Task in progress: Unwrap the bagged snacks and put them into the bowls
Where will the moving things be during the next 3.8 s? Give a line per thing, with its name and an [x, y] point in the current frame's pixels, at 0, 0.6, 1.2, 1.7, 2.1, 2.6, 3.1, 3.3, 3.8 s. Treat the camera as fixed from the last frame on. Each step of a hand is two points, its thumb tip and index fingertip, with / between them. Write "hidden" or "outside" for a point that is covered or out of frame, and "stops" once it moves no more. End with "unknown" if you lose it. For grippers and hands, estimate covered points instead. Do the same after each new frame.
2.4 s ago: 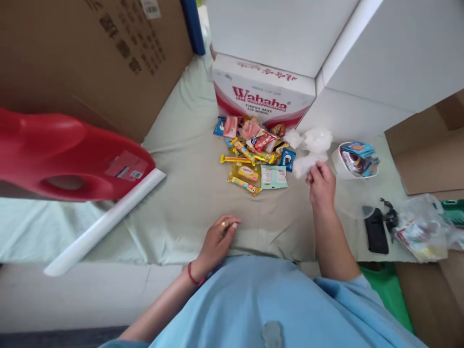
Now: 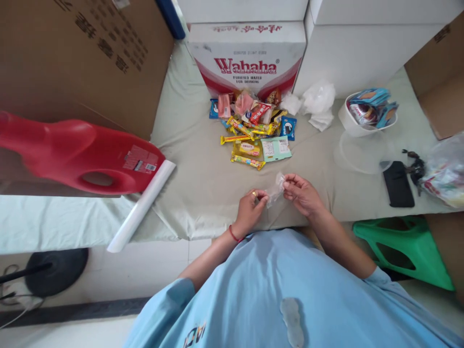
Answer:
thin clear plastic bag: [275, 190] [277, 196] [271, 201] [262, 205] [262, 196] [273, 201] [269, 203] [257, 190] [257, 186]
left hand: [268, 197]/[268, 199] [249, 192]/[249, 190] [249, 181]/[254, 186] [248, 182]/[250, 194] [230, 179]/[234, 192] [234, 175]/[236, 186] [253, 203]/[250, 192] [226, 187]/[222, 171] [257, 191]/[256, 201]
right hand: [283, 184]/[284, 180] [296, 181]/[295, 177] [289, 186]/[287, 182] [265, 193]/[267, 189] [289, 186]/[291, 189] [306, 182]/[308, 183] [287, 174]/[291, 179] [286, 176]/[292, 178] [280, 180]/[286, 183]

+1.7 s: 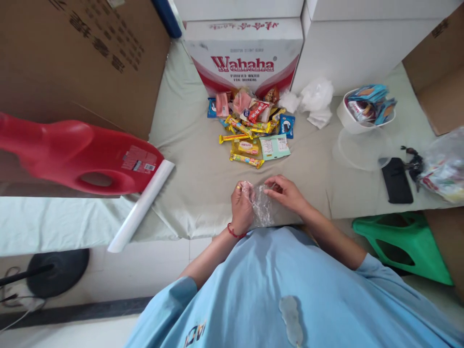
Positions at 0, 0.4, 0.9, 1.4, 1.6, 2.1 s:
thin clear plastic bag: [262, 203] [261, 194] [272, 199] [268, 202] [255, 189] [255, 185]
left hand: [247, 180]/[249, 192] [229, 178]/[233, 190] [233, 174]/[236, 185] [252, 201]/[250, 191] [226, 185]/[221, 170] [256, 189]/[255, 199]
right hand: [264, 191]/[266, 188] [289, 184]/[290, 187] [305, 179]/[307, 180] [286, 172]/[290, 177] [285, 174]/[291, 176] [279, 178]/[285, 181]

